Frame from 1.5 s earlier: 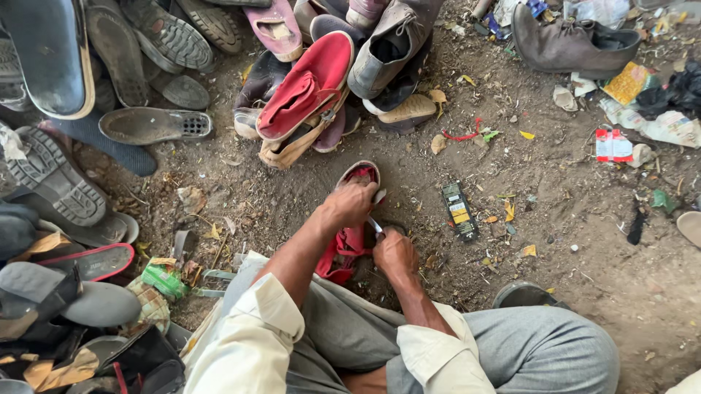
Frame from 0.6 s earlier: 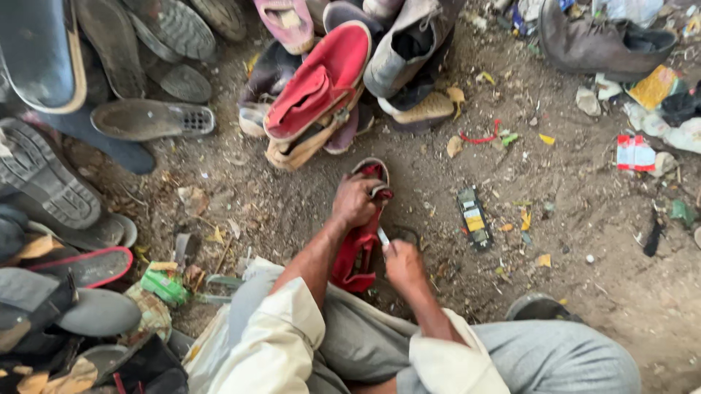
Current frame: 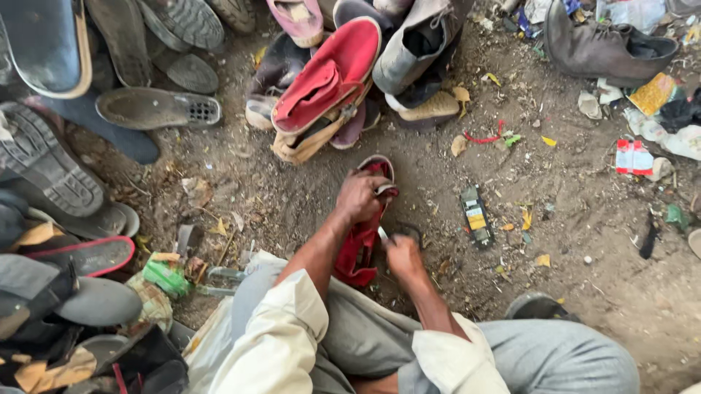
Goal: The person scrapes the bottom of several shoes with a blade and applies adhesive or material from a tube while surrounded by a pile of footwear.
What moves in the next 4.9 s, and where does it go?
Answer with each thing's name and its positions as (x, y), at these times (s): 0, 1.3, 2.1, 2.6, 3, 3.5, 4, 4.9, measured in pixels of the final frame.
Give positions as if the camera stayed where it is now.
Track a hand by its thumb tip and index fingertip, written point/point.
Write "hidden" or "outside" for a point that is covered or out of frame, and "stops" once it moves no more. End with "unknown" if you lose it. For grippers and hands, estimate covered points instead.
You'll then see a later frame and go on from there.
red-handled knife: (384, 238) (387, 236) (428, 246) (382, 218) (424, 218) (493, 205) (473, 214) (449, 205)
red canvas shoe upper: (361, 235) (368, 231) (340, 178) hidden hidden hidden hidden hidden
red-rimmed shoe sole: (364, 223) (367, 219) (371, 220) (371, 220) (378, 232) (403, 269) hidden hidden
red canvas lace-up shoe: (326, 77) (326, 77) (326, 77) (326, 77) (326, 77) (326, 77) (326, 77) (344, 133)
tan loafer: (318, 134) (318, 134) (318, 134) (318, 134) (318, 134) (318, 134) (318, 134) (384, 187)
left hand: (390, 199)/(392, 189) (392, 188)/(389, 179) (294, 125)/(286, 120) (326, 251)/(323, 235) (336, 252)/(337, 234) (375, 246)/(377, 252) (278, 56)/(274, 66) (373, 215)/(366, 204)
right hand: (385, 239)/(389, 246) (385, 234)/(386, 238) (433, 259)/(441, 263) (371, 242)/(387, 240) (400, 246)/(412, 246) (476, 220)/(464, 236) (464, 225)/(449, 241) (446, 220)/(436, 233)

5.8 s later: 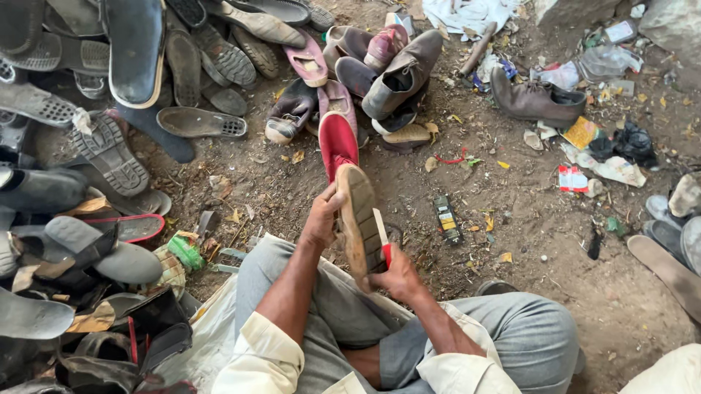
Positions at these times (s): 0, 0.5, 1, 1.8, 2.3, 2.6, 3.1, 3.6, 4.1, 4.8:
red-handled knife: (383, 240) (445, 224) (445, 227) (430, 235) (424, 239) (422, 246) (422, 237) (431, 230) (431, 228) (513, 166)
tan loafer: (360, 227) (411, 234) (412, 247) (395, 247) (392, 243) (391, 245) (385, 249) (381, 233) (384, 253) (385, 261)
left hand: (344, 194)/(355, 185) (400, 233)/(406, 227) (415, 240)/(420, 239) (420, 232)/(407, 212) (413, 246)/(414, 203) (409, 253)/(414, 213) (398, 247)/(399, 212) (390, 210)/(390, 194) (382, 202)/(388, 213) (365, 219)/(372, 231)
right hand: (366, 277)/(377, 255) (407, 239)/(429, 229) (410, 256)/(436, 225) (397, 267)/(407, 246) (384, 268)/(408, 231) (375, 266)/(393, 233) (382, 261)/(387, 232) (404, 237)/(405, 240) (403, 239)/(408, 246) (527, 153)/(499, 162)

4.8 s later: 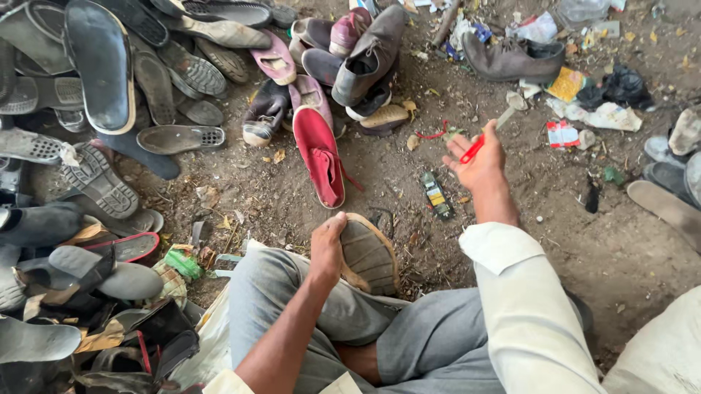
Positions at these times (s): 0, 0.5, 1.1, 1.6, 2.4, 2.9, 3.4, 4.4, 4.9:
red-handled knife: (484, 138) (453, 157) (404, 241) (432, 233) (401, 246) (410, 245) (402, 246) (408, 254) (390, 274)
tan loafer: (367, 254) (370, 259) (386, 284) (348, 230) (359, 240) (377, 207) (369, 228) (373, 220) (366, 219)
left hand: (339, 216)/(348, 227) (347, 216)/(356, 228) (378, 244)/(382, 262) (331, 215)/(336, 220) (369, 248)/(366, 245) (373, 239)/(374, 246) (372, 241)/(373, 248) (375, 244)/(367, 244) (367, 240)/(363, 243)
right hand: (495, 122)/(471, 135) (452, 150)/(439, 161) (405, 255)/(397, 256) (416, 237)/(412, 243) (373, 262)/(389, 262) (375, 254)/(384, 256) (376, 256)/(389, 262) (388, 251)/(380, 251) (391, 253)/(385, 259)

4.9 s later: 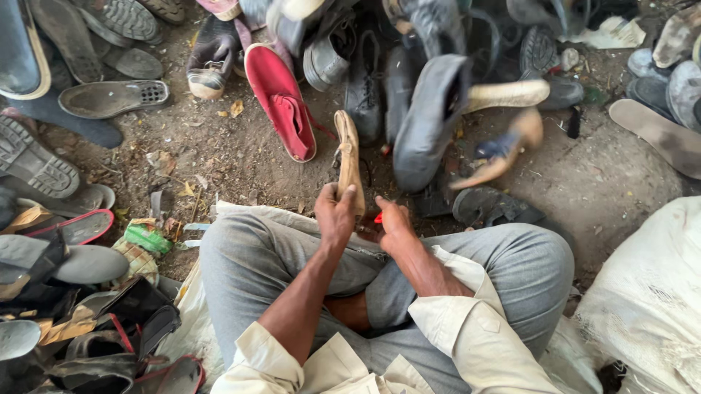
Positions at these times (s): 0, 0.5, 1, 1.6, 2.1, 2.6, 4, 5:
red-handled knife: (378, 218) (399, 175) (426, 179) (416, 183) outside (486, 100) (641, 21) (393, 152)
tan loafer: (348, 164) (359, 159) (400, 160) (389, 164) outside hidden hidden hidden
dark grey laceless shoe: (429, 123) (429, 123) (429, 123) (429, 123) (429, 123) (421, 146) (335, 156) (372, 148)
left hand: (352, 186)/(348, 189) (365, 193)/(362, 199) (389, 205)/(373, 185) (374, 192)/(378, 193) (362, 172)/(359, 168) (368, 171)/(357, 165) (323, 173)/(317, 154) (356, 159)/(348, 155)
right hand: (378, 196)/(371, 203) (389, 184)/(385, 190) (402, 184)/(404, 175) (393, 192)/(396, 184) (585, 10)/outside (461, 122)/(477, 118) (617, 31)/(617, 44) (404, 164)/(403, 162)

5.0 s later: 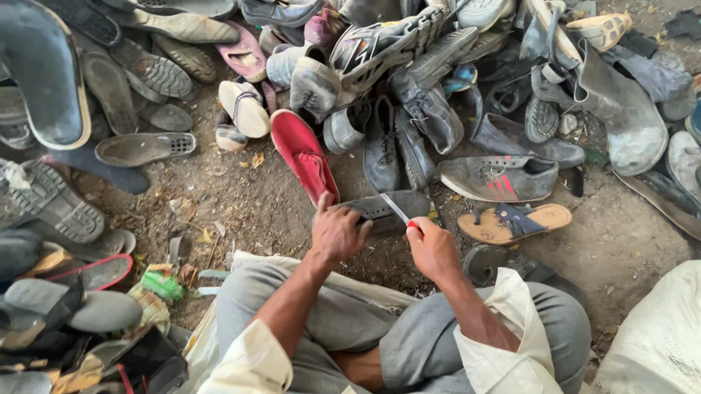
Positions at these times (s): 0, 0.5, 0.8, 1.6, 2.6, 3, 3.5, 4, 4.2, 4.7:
red-handled knife: (401, 214) (379, 219) (453, 181) (471, 183) (450, 180) (443, 177) (429, 177) (439, 179) (457, 174) (416, 177)
dark grey laceless shoe: (381, 213) (394, 200) (394, 200) (394, 200) (394, 200) (394, 200) (394, 200) (394, 200) (394, 200) (373, 205)
multicoloured patterned sneaker: (387, 47) (410, 30) (420, 106) (427, 135) (419, 155) (402, 154) (400, 139) (410, 120) (400, 53) (389, 66)
left hand: (366, 220)/(357, 216) (378, 68)/(361, 25) (383, 147)/(392, 117) (413, 165)/(382, 143) (384, 157)/(385, 161) (375, 155)/(394, 163) (393, 158)/(388, 173) (389, 139)/(392, 160) (383, 70)/(389, 87) (360, 231)/(358, 219)
right hand: (411, 227)/(411, 224) (392, 230)/(395, 229) (438, 193)/(438, 194) (459, 188)/(455, 192) (420, 189)/(426, 181) (421, 188)/(412, 180) (401, 197)/(404, 189) (426, 180)/(432, 167) (442, 173)/(438, 173) (420, 193)/(415, 184)

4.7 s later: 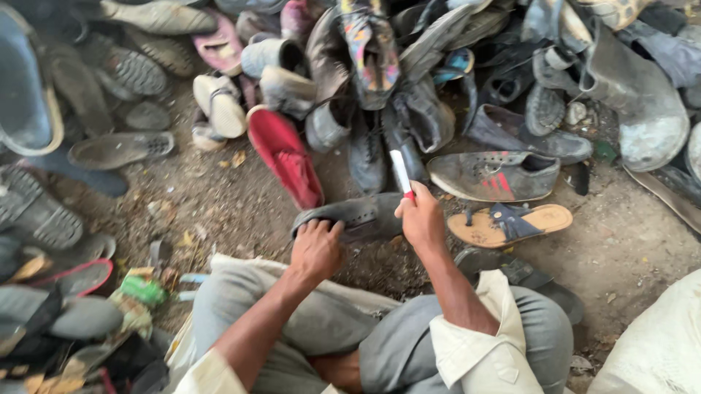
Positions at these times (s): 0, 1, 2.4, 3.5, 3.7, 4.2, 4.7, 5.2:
red-handled knife: (403, 181) (350, 242) (364, 261) (368, 260) (366, 264) (344, 265) (360, 247) (356, 244)
red canvas lace-up shoe: (286, 156) (286, 156) (286, 156) (286, 156) (286, 156) (286, 156) (281, 148) (268, 54)
dark grey laceless shoe: (350, 220) (357, 227) (373, 232) (374, 223) (370, 226) (340, 238) (364, 213) (364, 213)
left hand: (344, 239)/(341, 226) (343, 245)/(340, 242) (349, 253)/(349, 249) (354, 244)/(347, 243) (351, 252)/(344, 246) (342, 268)/(331, 264) (310, 183)/(293, 183) (246, 55)/(260, 56)
right hand: (406, 199)/(402, 187) (359, 261)/(368, 261) (366, 283)/(373, 279) (369, 273)/(372, 274) (368, 272)/(373, 277) (346, 266)/(353, 270) (361, 251)/(366, 252) (353, 248)/(358, 250)

